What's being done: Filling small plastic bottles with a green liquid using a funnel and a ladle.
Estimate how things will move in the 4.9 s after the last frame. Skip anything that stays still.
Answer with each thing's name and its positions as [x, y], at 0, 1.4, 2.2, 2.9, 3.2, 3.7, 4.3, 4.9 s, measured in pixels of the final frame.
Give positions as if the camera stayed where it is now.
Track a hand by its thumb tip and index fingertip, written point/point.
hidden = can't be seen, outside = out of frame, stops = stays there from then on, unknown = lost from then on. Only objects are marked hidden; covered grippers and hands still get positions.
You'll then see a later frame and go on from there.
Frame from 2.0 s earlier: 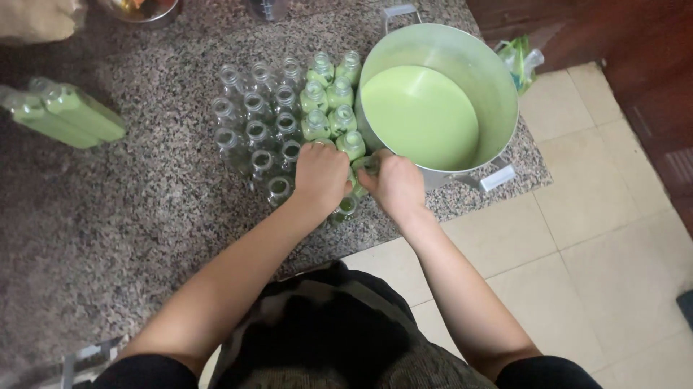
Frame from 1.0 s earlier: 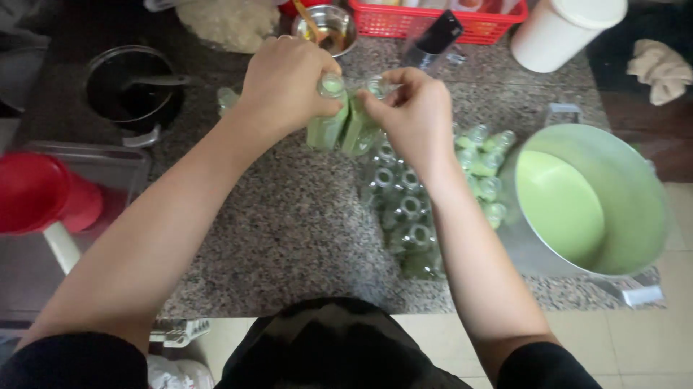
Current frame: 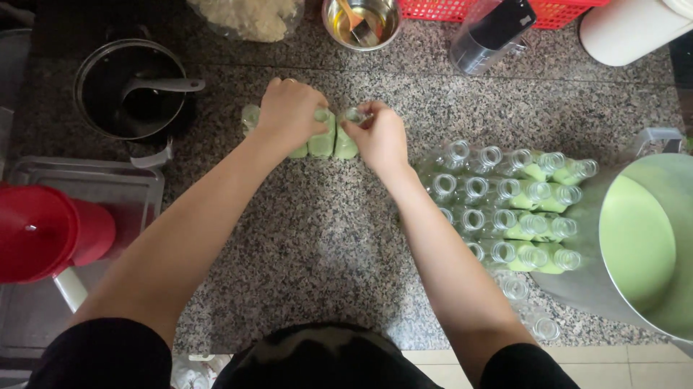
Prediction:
small bottle of green liquid: [322, 134] [337, 107] stops
small bottle of green liquid: [348, 135] [367, 108] stops
small bottle of green liquid: [522, 256] [522, 256] [533, 242] [480, 215] [314, 180] [276, 153] [281, 148] [272, 148]
small bottle of green liquid: [557, 259] [557, 259] [565, 247] [535, 207] [404, 145] [391, 113] [393, 112] [379, 147]
left hand: [326, 125]/[321, 110] [549, 264]/[542, 241] [562, 260]/[550, 237] [515, 226]/[496, 226] [309, 178]/[293, 161] [276, 165]/[264, 141] [278, 155]/[274, 133] [273, 149]/[262, 130]
right hand: [342, 124]/[358, 116] [604, 264]/[619, 248] [596, 266]/[616, 255] [603, 211]/[620, 185] [423, 141]/[434, 125] [396, 99]/[407, 90] [394, 99]/[407, 89] [371, 137]/[392, 128]

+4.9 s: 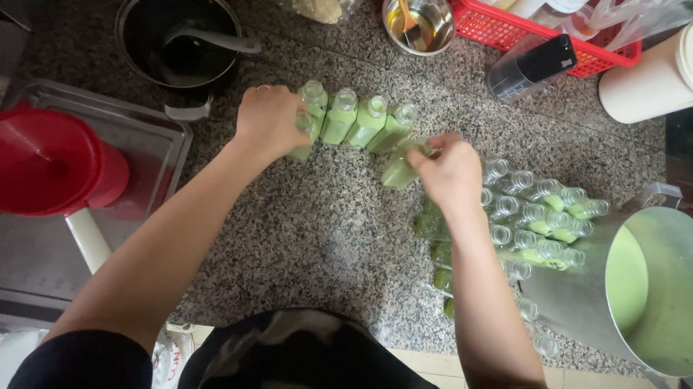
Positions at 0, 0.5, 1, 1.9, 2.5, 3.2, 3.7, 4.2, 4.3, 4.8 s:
small bottle of green liquid: [302, 136] [307, 135] [307, 132] [335, 136] stops
small bottle of green liquid: [405, 164] [336, 141] [332, 139] [362, 139] stops
small bottle of green liquid: [540, 252] [540, 252] [540, 252] [540, 252] [551, 260] [627, 286] [576, 232] [400, 179] [395, 173] [392, 165]
small bottle of green liquid: [565, 259] [565, 259] [565, 259] [565, 259] [576, 271] [647, 289] [600, 252] [429, 185] [421, 180] [416, 170]
left hand: [308, 137]/[300, 116] [312, 137]/[301, 119] [317, 133]/[304, 115] [495, 251]/[495, 238] [550, 265]/[554, 243] [645, 285]/[630, 258] [595, 219]/[601, 189] [406, 177]/[397, 156] [400, 172]/[390, 151] [395, 165]/[387, 147]
right hand: [411, 154]/[427, 151] [337, 134]/[356, 129] [328, 130]/[347, 125] [512, 246]/[512, 236] [593, 287]/[607, 258] [660, 294]/[684, 274] [643, 251]/[681, 218] [436, 184]/[446, 163] [428, 179]/[438, 159] [422, 169]/[431, 148]

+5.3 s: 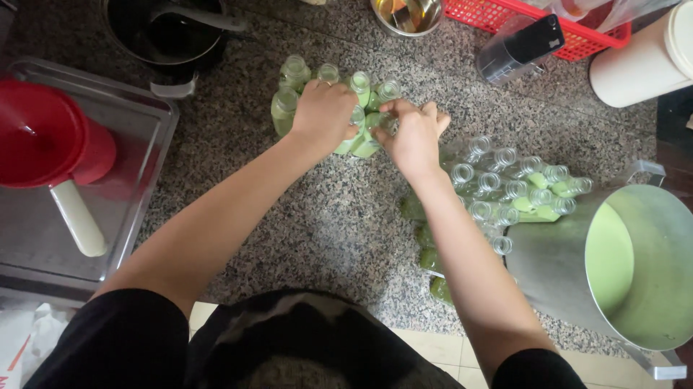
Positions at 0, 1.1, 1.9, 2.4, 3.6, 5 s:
small bottle of green liquid: [350, 132] [339, 118] stops
small bottle of green liquid: hidden [513, 204] [537, 203] [559, 215] [266, 136] [274, 134]
small bottle of green liquid: hidden [531, 209] [580, 218] [613, 261] [294, 140] [328, 149]
left hand: [356, 130]/[347, 108] [524, 201]/[530, 189] [553, 206]/[555, 184] [577, 223]/[597, 194] [268, 140]/[262, 116] [509, 189]/[520, 170]
right hand: [375, 135]/[381, 114] [550, 217]/[560, 201] [586, 227]/[600, 204] [624, 257]/[655, 225] [291, 146]/[300, 118] [569, 206]/[586, 195]

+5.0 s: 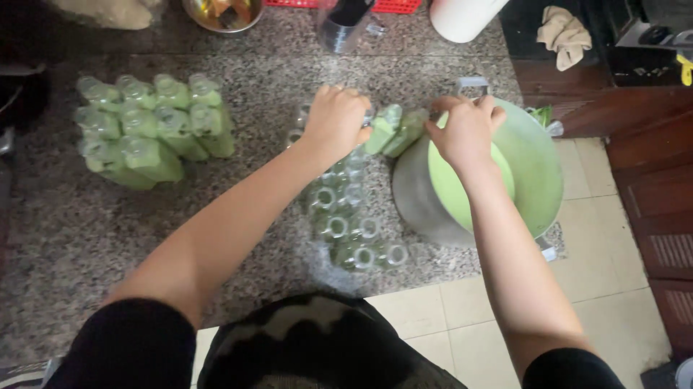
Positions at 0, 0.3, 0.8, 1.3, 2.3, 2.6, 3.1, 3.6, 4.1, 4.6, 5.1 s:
small bottle of green liquid: [381, 130] [385, 132] [387, 133] [406, 53] [193, 168] [206, 170] stops
small bottle of green liquid: [406, 133] [410, 132] [408, 130] [447, 62] [227, 167] [228, 166] [229, 165] [238, 165] stops
left hand: [366, 132]/[365, 111] [387, 124]/[384, 104] [391, 122]/[391, 99] [416, 44]/outside [201, 163]/[182, 152] [215, 164]/[202, 150] [214, 167]/[202, 149] [255, 216]/[247, 181] [324, 247]/[307, 199] [276, 178]/[264, 168] [278, 123]/[280, 121]
right hand: [424, 126]/[434, 110] [425, 125]/[436, 104] [415, 129]/[423, 111] [459, 53]/[469, 22] [232, 171]/[231, 145] [233, 169]/[232, 144] [232, 166]/[232, 142] [284, 199]/[289, 178] [483, 241]/[496, 222] [570, 240]/[601, 225] [383, 286]/[448, 239]

